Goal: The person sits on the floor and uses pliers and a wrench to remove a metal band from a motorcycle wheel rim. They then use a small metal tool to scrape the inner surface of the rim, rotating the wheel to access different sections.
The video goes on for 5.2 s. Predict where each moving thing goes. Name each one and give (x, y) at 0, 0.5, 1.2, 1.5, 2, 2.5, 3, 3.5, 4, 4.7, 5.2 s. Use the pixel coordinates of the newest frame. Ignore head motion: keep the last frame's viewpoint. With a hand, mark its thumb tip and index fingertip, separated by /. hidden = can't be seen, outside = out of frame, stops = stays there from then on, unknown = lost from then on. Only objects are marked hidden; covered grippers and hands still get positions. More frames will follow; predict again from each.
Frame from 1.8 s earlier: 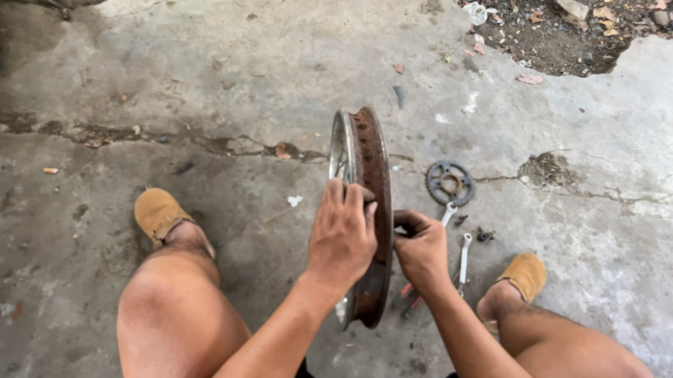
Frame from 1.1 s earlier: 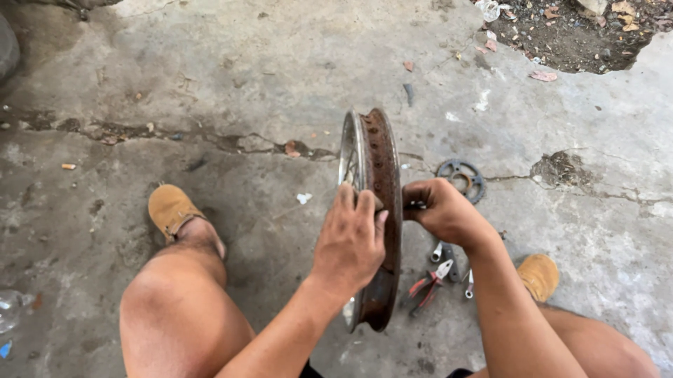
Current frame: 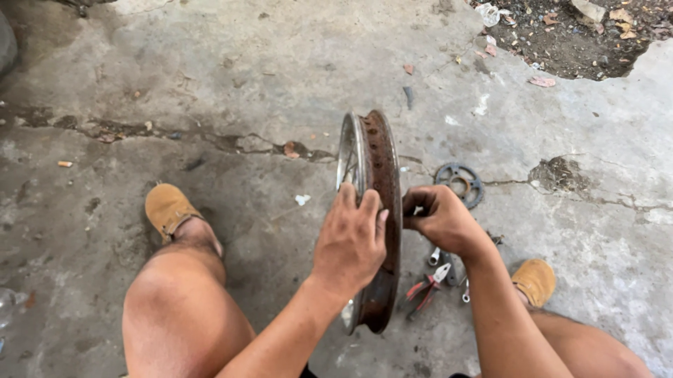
right hand: (399, 226)/(400, 218) (384, 234)/(394, 231) (398, 237)/(395, 223) (383, 235)/(389, 228) (402, 219)/(396, 209) (388, 227)/(389, 224) (396, 252)/(389, 229) (401, 234)/(392, 218) (393, 245)/(391, 228) (386, 243)/(382, 242) (393, 229)/(394, 223)

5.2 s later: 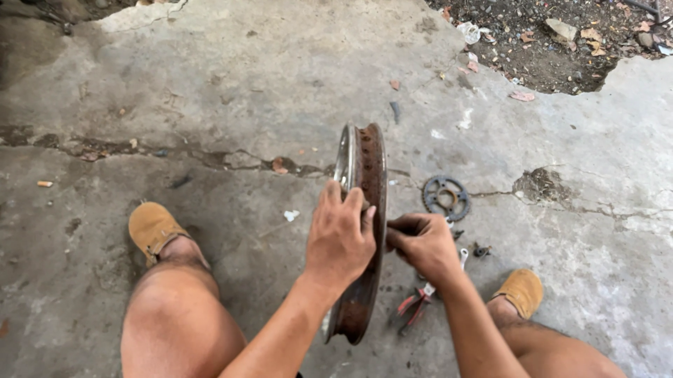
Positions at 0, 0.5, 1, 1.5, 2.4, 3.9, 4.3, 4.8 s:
rusty motorcycle wheel rim: (360, 232) (366, 238) (365, 241) (368, 240) (367, 242) stops
left hand: (374, 211)/(361, 213) (374, 227)/(368, 223) (372, 223)/(363, 214) (378, 225)/(367, 213) stops
right hand: (385, 235)/(385, 230) (406, 239)/(400, 236) (389, 255)/(385, 253) (398, 236)/(400, 235) (395, 258)/(390, 246) (400, 240)/(392, 235) (406, 243)/(402, 237) (394, 252)/(388, 244)

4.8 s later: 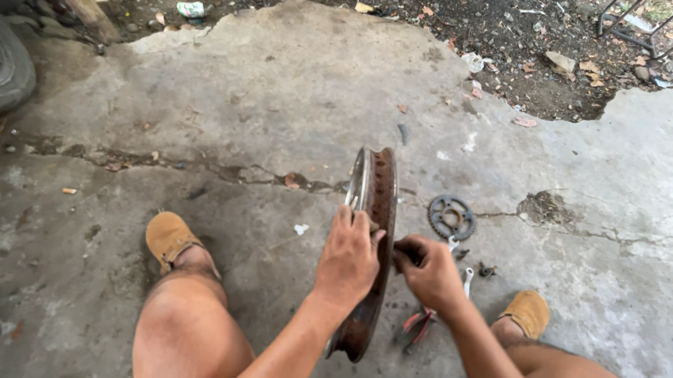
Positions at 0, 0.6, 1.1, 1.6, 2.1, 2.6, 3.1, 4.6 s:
left hand: (379, 234)/(366, 226) (382, 232)/(371, 225) (389, 236)/(375, 235) (385, 235)/(380, 231) (386, 236)/(381, 233) (381, 234)/(376, 225) (382, 235)/(373, 226) (386, 233)/(382, 225)
right hand: (395, 261)/(389, 254) (399, 274)/(392, 260) (403, 256)/(399, 254) (389, 269)/(385, 265) (404, 250)/(401, 248) (394, 264)/(388, 262) (419, 244)/(399, 233) (406, 246)/(404, 241)

